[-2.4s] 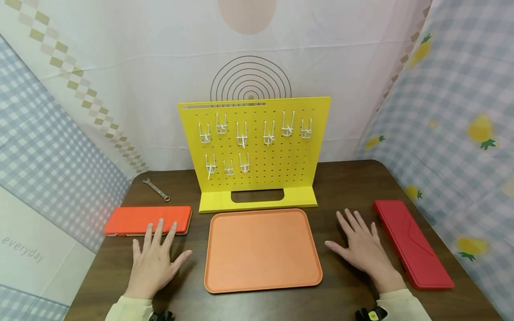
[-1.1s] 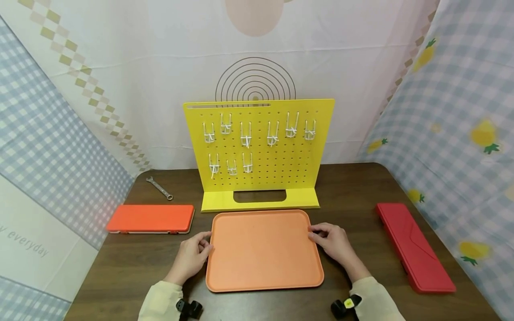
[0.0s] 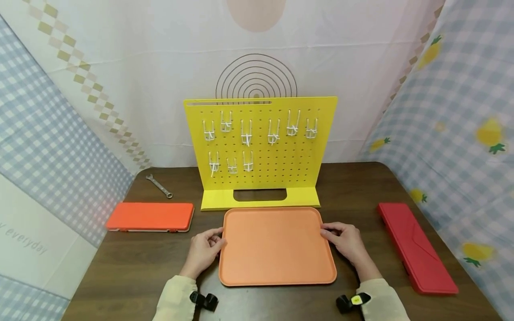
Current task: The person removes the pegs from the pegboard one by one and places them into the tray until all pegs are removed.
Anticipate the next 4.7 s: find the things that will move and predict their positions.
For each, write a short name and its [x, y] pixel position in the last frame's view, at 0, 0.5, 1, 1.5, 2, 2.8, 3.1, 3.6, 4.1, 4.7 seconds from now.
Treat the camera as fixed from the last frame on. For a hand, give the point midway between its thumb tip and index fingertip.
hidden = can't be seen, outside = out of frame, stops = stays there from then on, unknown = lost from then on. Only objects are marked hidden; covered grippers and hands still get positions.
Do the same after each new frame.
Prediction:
white wire peg hook: [311, 131] [311, 131] [311, 131] [311, 131] [311, 131] [311, 131] [311, 131] [311, 131] [311, 130] [313, 146]
right hand: [322, 229] [322, 228] [322, 229] [322, 229] [325, 221] [317, 139] [310, 131] [308, 131] [309, 129] [314, 141]

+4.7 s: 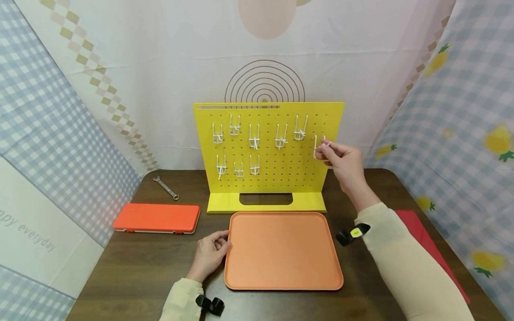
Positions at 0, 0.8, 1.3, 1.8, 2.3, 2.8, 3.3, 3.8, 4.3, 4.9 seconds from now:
white wire peg hook: [320, 151] [301, 200] [276, 215] [254, 222] stops
right hand: [321, 145] [302, 196] [277, 206] [254, 215] [252, 215] [250, 217] [250, 217] [250, 217] [251, 218] [274, 200]

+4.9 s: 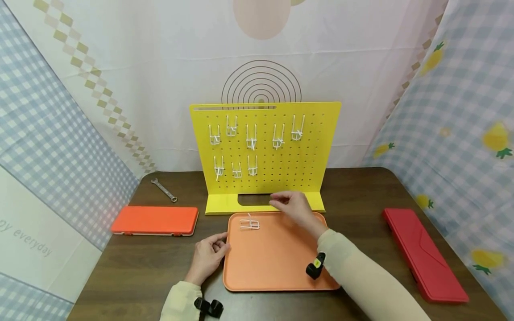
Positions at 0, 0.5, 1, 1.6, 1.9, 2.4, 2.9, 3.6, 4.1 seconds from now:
right hand: [272, 200] [294, 165] [301, 141] [297, 136] [297, 135] [297, 135] [297, 134] [297, 133] [303, 142]

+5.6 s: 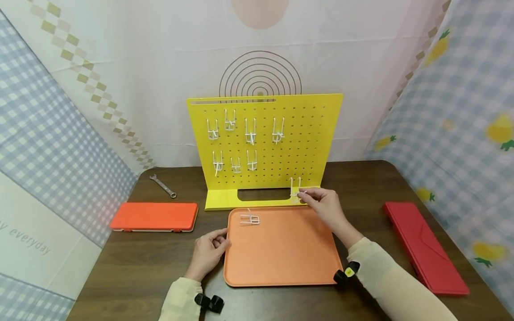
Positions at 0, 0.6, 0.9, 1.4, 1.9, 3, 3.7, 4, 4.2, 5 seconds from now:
white wire peg hook: [296, 192] [295, 205] [292, 210] [282, 216] stops
right hand: [301, 193] [301, 198] [298, 200] [285, 208] [284, 211] [284, 213] [283, 214] [283, 213] [283, 213] [289, 203]

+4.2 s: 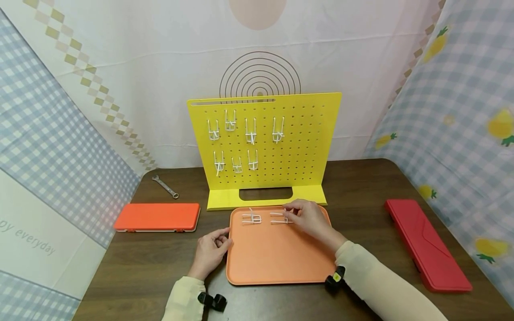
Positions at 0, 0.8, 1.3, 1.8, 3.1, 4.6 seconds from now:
right hand: [284, 211] [289, 202] [292, 178] [288, 148] [277, 134] [277, 133]

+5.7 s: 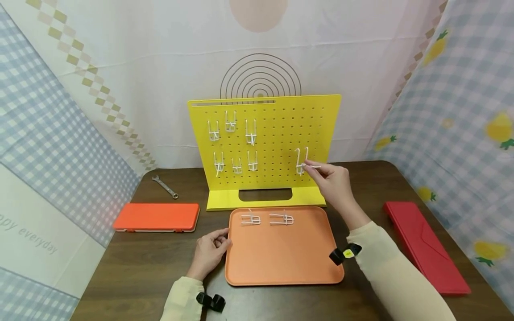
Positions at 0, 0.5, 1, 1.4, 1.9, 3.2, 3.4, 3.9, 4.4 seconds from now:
white wire peg hook: [302, 165] [311, 182] [315, 198] [313, 205] [310, 214] [309, 218] stops
right hand: [306, 164] [318, 184] [323, 197] [320, 202] [312, 206] [312, 211] stops

